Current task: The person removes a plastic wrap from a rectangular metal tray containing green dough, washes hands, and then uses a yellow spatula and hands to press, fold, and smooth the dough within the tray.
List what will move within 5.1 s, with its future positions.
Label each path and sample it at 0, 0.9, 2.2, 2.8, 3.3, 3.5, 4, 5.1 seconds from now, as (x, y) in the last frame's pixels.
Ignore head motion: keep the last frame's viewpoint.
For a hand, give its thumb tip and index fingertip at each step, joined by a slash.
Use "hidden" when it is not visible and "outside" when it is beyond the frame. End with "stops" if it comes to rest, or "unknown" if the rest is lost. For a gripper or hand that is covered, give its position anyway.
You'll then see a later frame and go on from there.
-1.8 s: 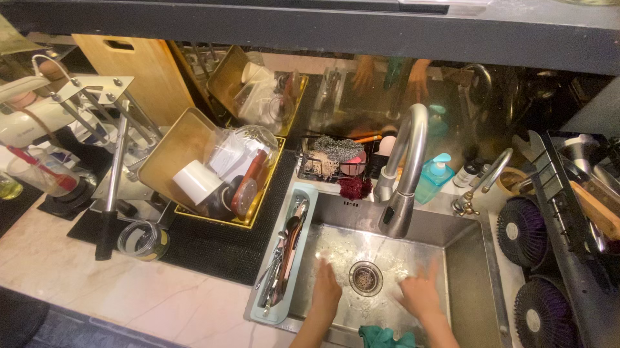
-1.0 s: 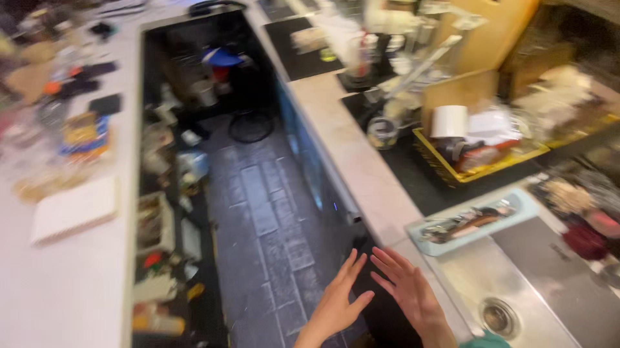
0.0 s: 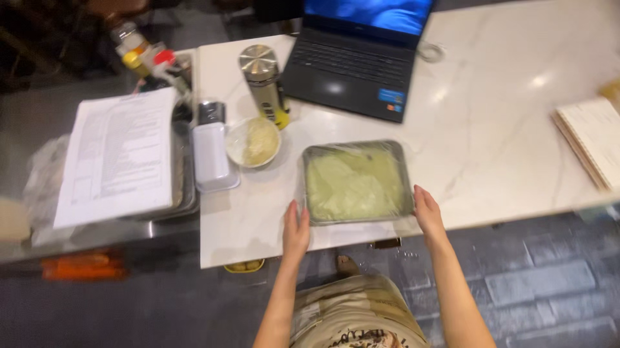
metal tray of green dough: (356, 182) (273, 245) outside outside (16, 205) (21, 198) (8, 191) (6, 225)
clear plastic wrap: (356, 182) (273, 244) outside outside (29, 202) (32, 197) (23, 191) (29, 227)
white-lidded container: hidden (13, 237) outside outside (1, 113) stops
left hand: (305, 211)/(294, 200) (254, 306)/(256, 296) outside outside (7, 247)/(19, 241) (26, 234)/(35, 230) (8, 241)/(23, 227) outside
right hand: (418, 190)/(415, 186) (288, 207)/(293, 206) outside/(6, 263) (50, 151)/(49, 155) (49, 156)/(53, 144) (33, 207)/(39, 201) (35, 203)/(38, 209) (44, 236)/(59, 235)

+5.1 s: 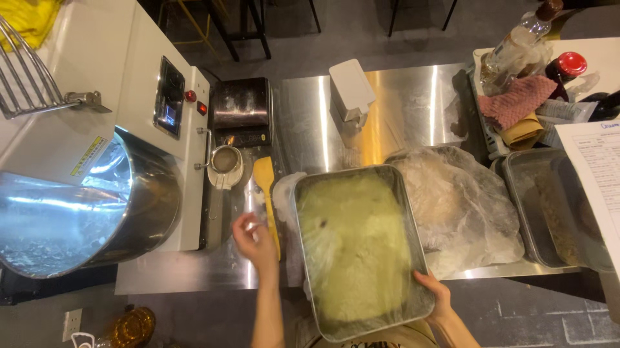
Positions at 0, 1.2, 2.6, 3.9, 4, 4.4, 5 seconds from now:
metal tray of green dough: (361, 251) (363, 268) (337, 227) (344, 203) stops
clear plastic wrap: (356, 246) (359, 202) (365, 259) (349, 261) (351, 265) (352, 274) (353, 282)
left hand: (265, 226)/(258, 214) (391, 184)/(393, 166) (403, 291)/(408, 281) (343, 283)/(346, 231) (345, 276)/(359, 248) (356, 309)/(360, 286) (350, 302)/(360, 288)
right hand: (420, 274)/(408, 264) (413, 287)/(404, 271) (387, 267)/(376, 258) (374, 291)/(380, 286) (384, 308)/(383, 300) (368, 252)/(365, 230) (385, 272)/(383, 272)

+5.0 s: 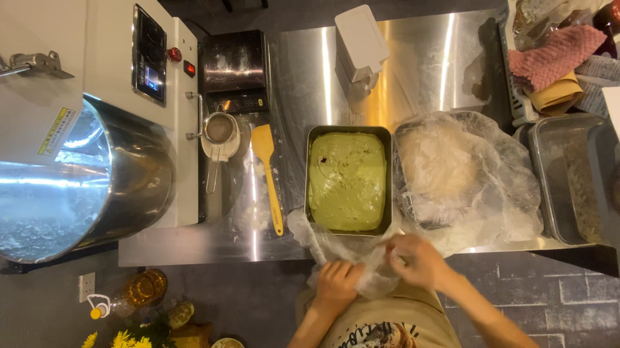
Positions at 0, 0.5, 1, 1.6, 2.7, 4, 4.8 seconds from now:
metal tray of green dough: (349, 180) (344, 182) (335, 172) (361, 210) (344, 204) hidden hidden
clear plastic wrap: (354, 256) (354, 249) (293, 236) (304, 92) (323, 94) hidden hidden
left hand: (349, 275)/(361, 263) (352, 255)/(349, 244) (273, 219)/(283, 212) (284, 70)/(285, 75) (304, 130)/(323, 80) outside outside
right hand: (388, 250)/(386, 250) (337, 128)/(345, 130) (389, 134)/(389, 150) (415, 247)/(395, 243) (335, 269)/(327, 263) outside outside

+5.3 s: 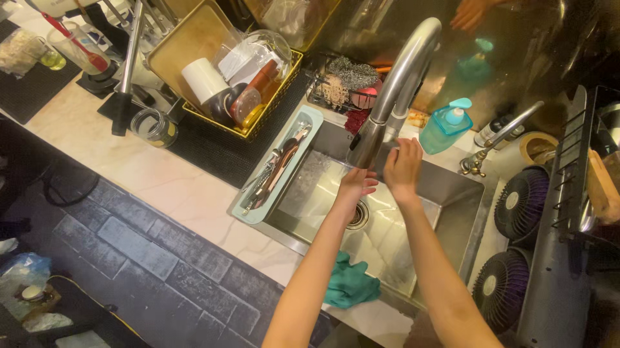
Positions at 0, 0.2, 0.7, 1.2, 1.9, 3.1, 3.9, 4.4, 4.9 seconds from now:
clear rectangular plastic container: hidden hidden hidden hidden (289, 48) (366, 170) (361, 163) (356, 165) (356, 170)
faucet lever handle: (392, 145) (418, 149) stops
left hand: (363, 170)/(369, 170) (357, 157)/(366, 156) (369, 174)/(373, 174) (346, 238)/(350, 224) (278, 63)/(272, 33) (338, 190)/(337, 166) (334, 186)/(332, 162) (330, 186)/(328, 164) (327, 193)/(326, 169)
right hand: (392, 147)/(397, 137) (363, 154)/(360, 145) (441, 133)/(420, 123) (384, 238)/(385, 230) (383, 178)/(391, 170) (406, 145)/(416, 125) (401, 151)/(406, 127) (394, 165)/(415, 132) (388, 161)/(412, 134)

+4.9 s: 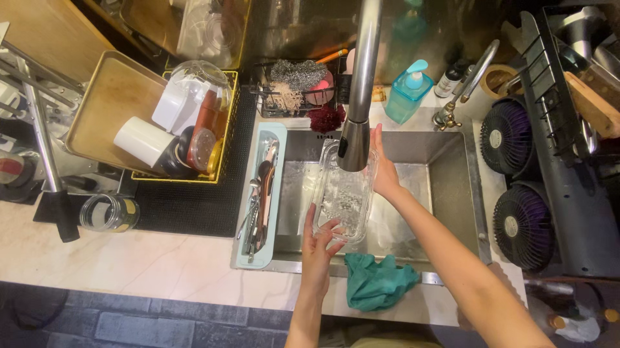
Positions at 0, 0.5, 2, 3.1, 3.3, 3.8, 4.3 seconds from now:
clear rectangular plastic container: (345, 191) (391, 238) outside hidden hidden hidden hidden
left hand: (328, 234)/(311, 208) (357, 273)/(352, 239) outside unknown
right hand: (367, 171)/(375, 132) (459, 191)/(429, 188) unknown

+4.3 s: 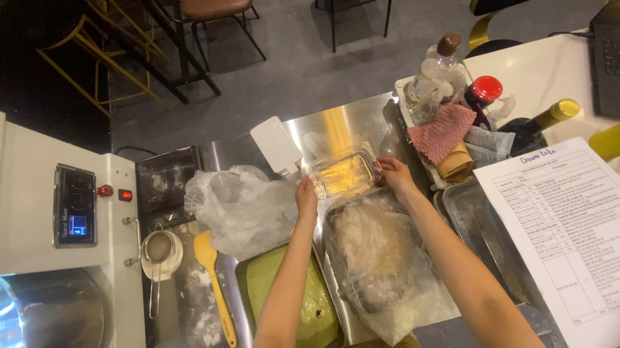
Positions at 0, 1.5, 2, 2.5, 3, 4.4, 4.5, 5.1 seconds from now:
clear plastic wrap: (242, 210) (213, 189) (218, 200) stops
left hand: (308, 179)/(310, 176) (213, 208)/(200, 166) (275, 327)/(270, 302) (285, 290)/(285, 275) (303, 272)/(303, 254) outside outside (314, 232)/(318, 219)
right hand: (378, 169)/(376, 161) outside/(316, 334) (301, 332)/(296, 313) (291, 292)/(298, 269) (319, 321)/(326, 296) (252, 295)/(249, 296) (259, 301)/(245, 302) (314, 301)/(310, 283)

